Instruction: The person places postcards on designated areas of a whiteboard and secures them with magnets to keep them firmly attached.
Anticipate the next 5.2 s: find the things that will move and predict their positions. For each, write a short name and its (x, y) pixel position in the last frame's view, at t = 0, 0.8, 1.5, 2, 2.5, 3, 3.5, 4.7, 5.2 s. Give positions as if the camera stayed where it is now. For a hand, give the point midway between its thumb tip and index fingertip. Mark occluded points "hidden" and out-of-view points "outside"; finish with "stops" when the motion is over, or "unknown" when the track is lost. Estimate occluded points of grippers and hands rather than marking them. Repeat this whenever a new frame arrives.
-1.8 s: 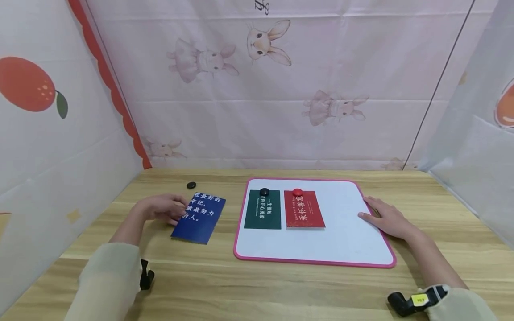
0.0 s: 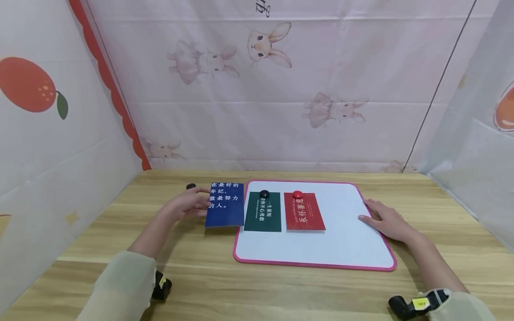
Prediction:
blue postcard with white text: (226, 204) (246, 202) (264, 195) (276, 196) (285, 196) (296, 194) (308, 195) (323, 199) (329, 202)
left hand: (207, 197) (226, 194) (243, 189) (254, 188) (263, 188) (275, 187) (287, 187) (300, 191) (306, 194)

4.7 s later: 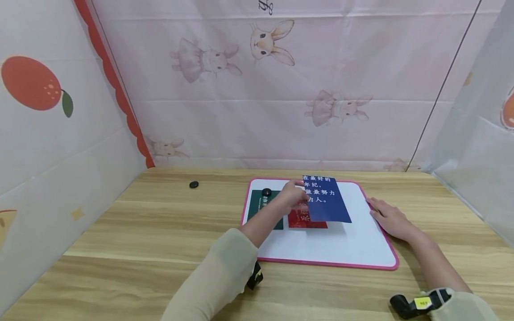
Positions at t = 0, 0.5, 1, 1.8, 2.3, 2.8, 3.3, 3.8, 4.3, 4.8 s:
blue postcard with white text: (325, 198) (331, 201) (332, 201) (339, 207) (345, 209) (347, 209) stops
left hand: (303, 190) (308, 193) (310, 193) (318, 197) (324, 200) stops

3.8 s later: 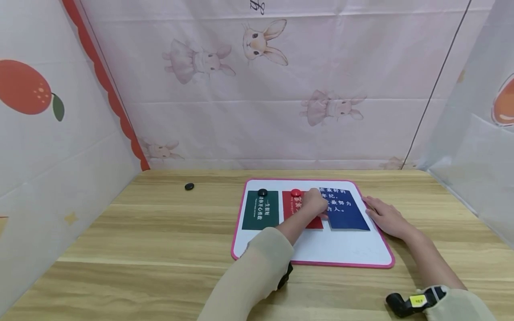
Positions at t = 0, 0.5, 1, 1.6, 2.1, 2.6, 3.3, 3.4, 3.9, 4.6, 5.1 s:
left hand: (318, 202) (318, 201) (319, 202) (325, 206) (325, 205) (313, 190) (247, 173) (241, 172) (199, 173) (186, 183) (187, 186)

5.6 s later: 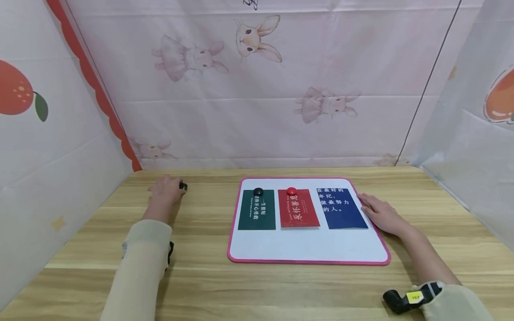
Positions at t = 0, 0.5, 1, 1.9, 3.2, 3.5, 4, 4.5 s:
round black magnet: (183, 185) (185, 185) (193, 183) (211, 181) (237, 180) (241, 180) (251, 180) (262, 180)
left hand: (181, 186) (183, 183) (191, 183) (209, 182) (234, 181) (238, 181) (248, 182) (259, 181)

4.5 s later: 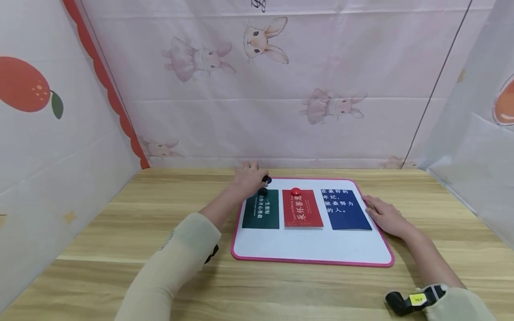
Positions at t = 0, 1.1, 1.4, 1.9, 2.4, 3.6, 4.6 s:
round black magnet: (267, 179) (290, 186) (294, 186) (300, 184) (309, 186) (327, 188) (337, 192)
left hand: (263, 181) (286, 186) (290, 185) (296, 184) (305, 185) (321, 189) (332, 191)

